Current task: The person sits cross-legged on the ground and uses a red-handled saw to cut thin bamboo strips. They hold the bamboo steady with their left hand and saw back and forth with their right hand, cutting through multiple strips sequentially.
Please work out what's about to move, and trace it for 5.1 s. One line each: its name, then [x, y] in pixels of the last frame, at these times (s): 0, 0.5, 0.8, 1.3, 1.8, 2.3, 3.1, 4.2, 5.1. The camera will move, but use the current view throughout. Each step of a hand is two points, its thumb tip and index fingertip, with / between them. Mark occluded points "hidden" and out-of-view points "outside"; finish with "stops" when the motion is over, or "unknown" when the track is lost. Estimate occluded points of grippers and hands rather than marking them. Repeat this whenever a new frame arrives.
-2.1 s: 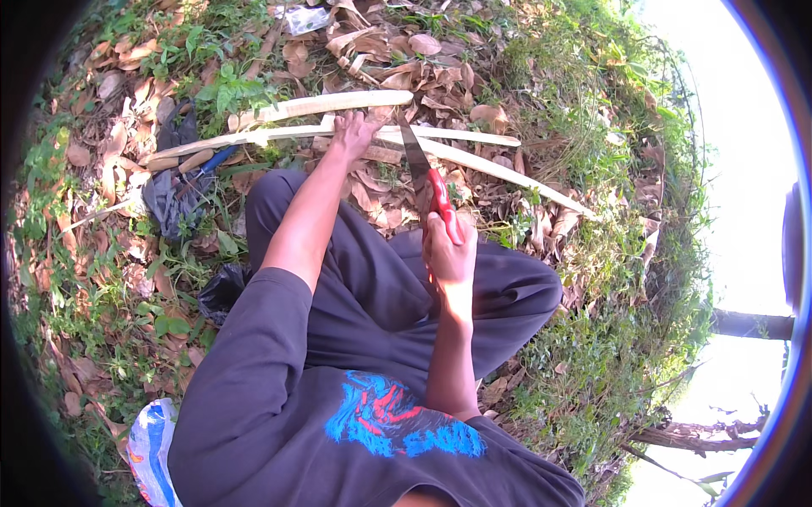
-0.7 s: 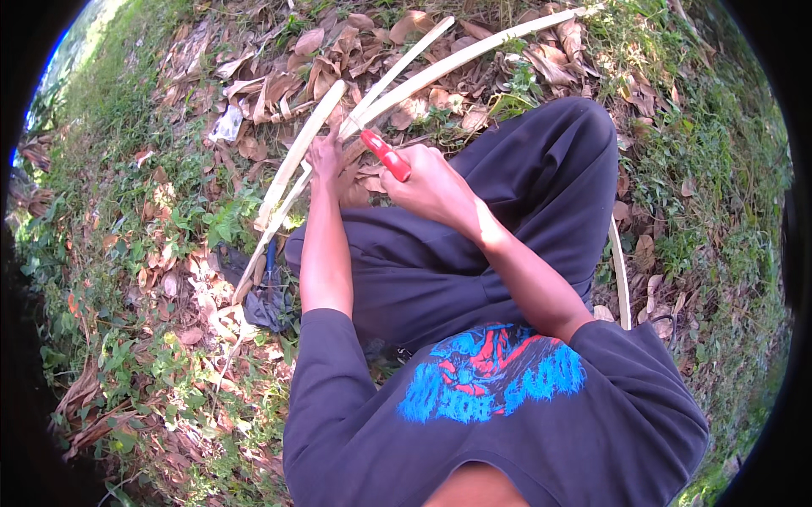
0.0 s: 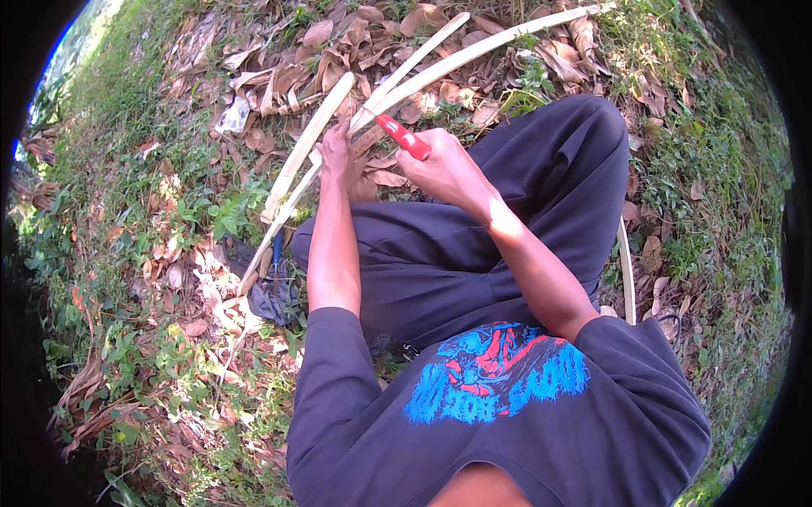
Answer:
red-handled hand saw: [386, 124] [383, 139] [370, 110] [372, 105] [361, 109] [363, 121] [389, 147] [394, 143] [396, 148]
left hand: [344, 135]/[349, 120] [343, 139]/[350, 120] [354, 145]/[349, 119] [350, 132]/[356, 118] [349, 125]/[355, 117] [354, 123]/[363, 112] stops
right hand: [406, 156]/[424, 169] [404, 173]/[422, 184] [388, 135]/[403, 147] [388, 130]/[406, 142] [376, 122]/[390, 133] [385, 124]/[397, 138] [421, 157]/[433, 171] [422, 156]/[433, 170] [427, 179]/[441, 192]

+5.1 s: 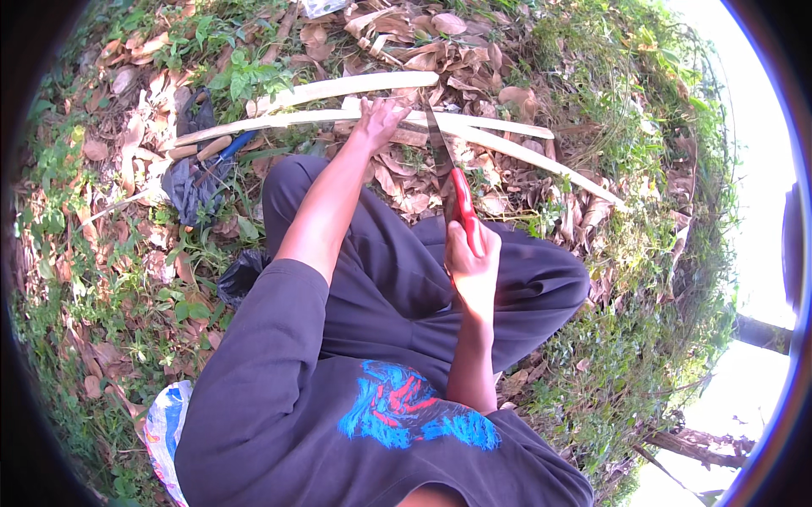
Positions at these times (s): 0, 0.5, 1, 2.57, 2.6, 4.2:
red-handled hand saw: [453, 180] [453, 182] [462, 166] [453, 170] [453, 163] [455, 141]
left hand: [397, 115]/[409, 110] [388, 116]/[404, 108] [384, 112]/[402, 104] [382, 114]/[402, 105] [383, 114]/[403, 106] [378, 121]/[401, 105]
right hand: [452, 224]/[453, 242] [441, 228]/[442, 244] [448, 208]/[448, 222] [436, 204]/[437, 219] [437, 201]/[437, 215] [438, 173]/[435, 183]

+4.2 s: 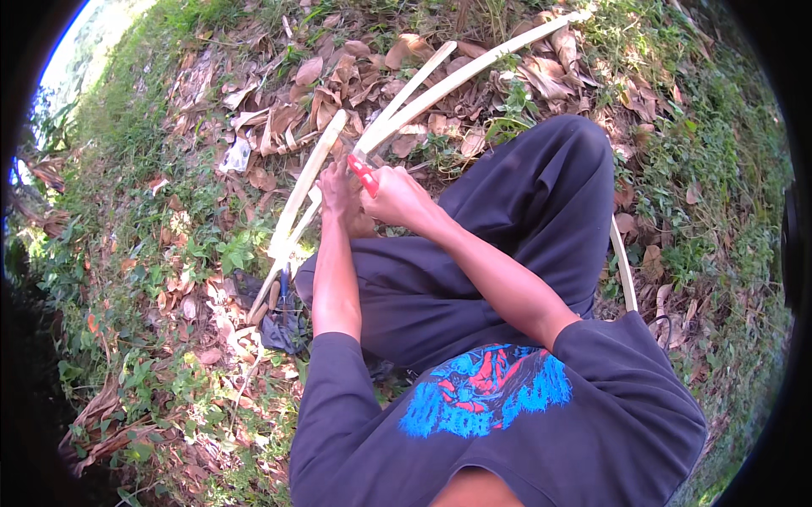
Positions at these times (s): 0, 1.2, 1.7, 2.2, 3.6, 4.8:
red-handled hand saw: [357, 165] [375, 196] [374, 195] [373, 197] [364, 172] [390, 185]
left hand: [346, 182]/[346, 157] [343, 174]/[345, 156] [339, 176]/[343, 158] [342, 174]/[345, 158] [351, 175]/[352, 151] [361, 154]/[349, 146]
right hand: [370, 195]/[381, 200] [395, 235]/[405, 239] [395, 230]/[408, 235] [390, 234]/[399, 236] [385, 196]/[399, 202] [428, 202]/[444, 219]

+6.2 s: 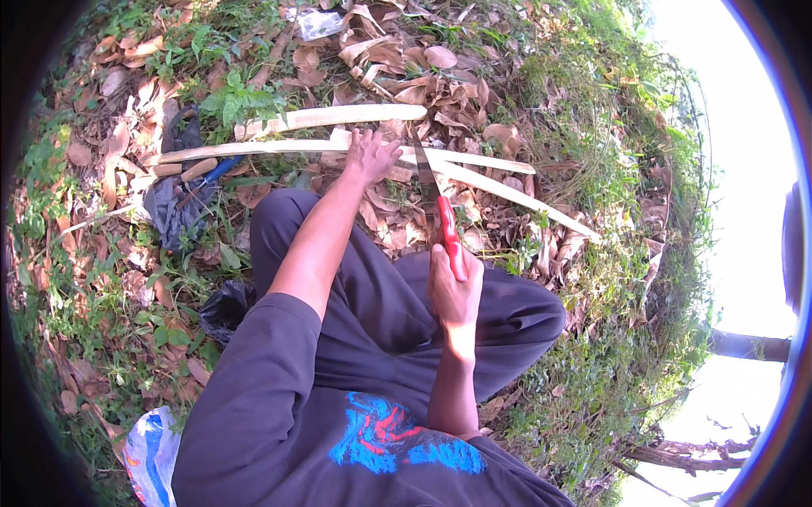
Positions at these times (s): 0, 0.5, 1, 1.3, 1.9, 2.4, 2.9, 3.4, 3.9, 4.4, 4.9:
red-handled hand saw: [439, 205] [441, 204] [445, 206] [431, 197] [443, 211] [449, 220] [464, 212] [471, 214] [462, 213] [462, 224] [449, 222]
left hand: [400, 153]/[397, 141] [402, 152]/[400, 142] [403, 153]/[401, 142] [402, 155]/[400, 142] [400, 141]/[387, 135] [388, 142]/[372, 144] [384, 140]/[370, 141] [384, 142]/[370, 143] [383, 140]/[368, 141] [388, 142]/[374, 143] [390, 145]/[379, 146]
right hand: [438, 248]/[436, 267] [439, 242]/[437, 261] [445, 248]/[442, 265] [424, 240]/[425, 257] [431, 254]/[432, 272] [440, 268]/[438, 283] [459, 259]/[460, 280] [463, 260]/[461, 281] [449, 259]/[453, 283] [453, 270]/[453, 289] [462, 259]/[459, 280]

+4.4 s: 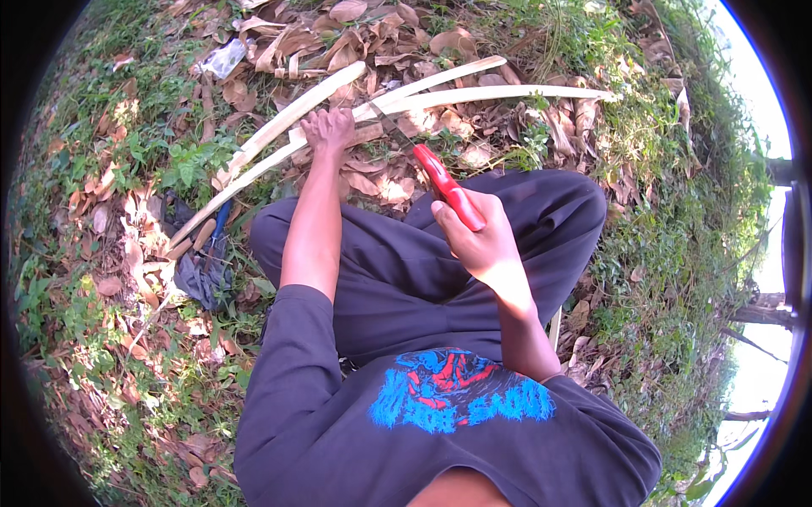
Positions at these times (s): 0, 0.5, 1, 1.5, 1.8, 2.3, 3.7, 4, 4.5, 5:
red-handled hand saw: [420, 153] [407, 158] [402, 155] [403, 157] [389, 141] [382, 140] [379, 134] [412, 183] [407, 177] [405, 164]
right hand: [434, 203]/[448, 221] [438, 187]/[446, 209] [436, 186]/[447, 210] [443, 187]/[453, 210] [421, 163]/[433, 184] [407, 159]/[421, 177] [401, 152]/[411, 177] [437, 226]/[443, 248] [439, 221]/[446, 245] [433, 196]/[442, 219]

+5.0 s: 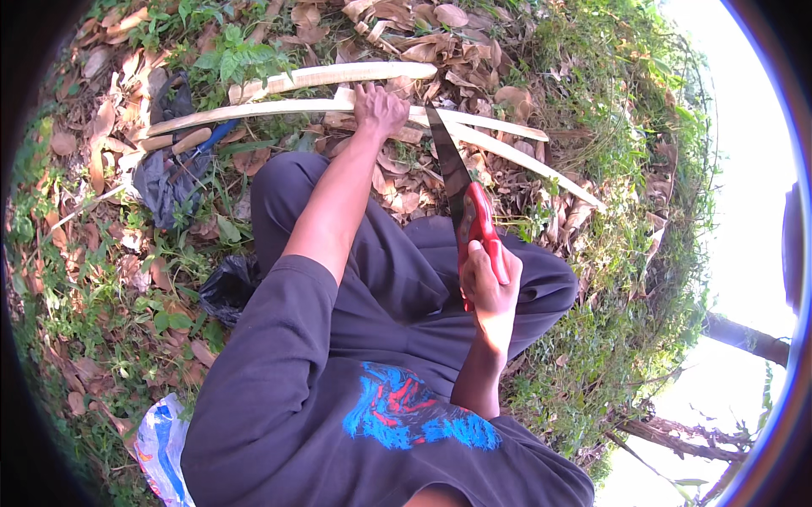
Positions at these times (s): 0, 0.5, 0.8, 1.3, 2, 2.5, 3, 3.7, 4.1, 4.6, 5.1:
red-handled hand saw: [464, 193] [468, 192] [452, 132] [457, 130] [456, 178] [455, 184] [461, 192] [453, 187] [452, 176] [453, 180] [454, 173]
right hand: [474, 233]/[471, 257] [478, 235]/[474, 260] [448, 168]/[448, 190] [449, 160]/[446, 178] [439, 215]/[437, 229] [443, 225]/[439, 239] [451, 241]/[448, 257] [447, 235]/[442, 249] [445, 222]/[441, 238] stops

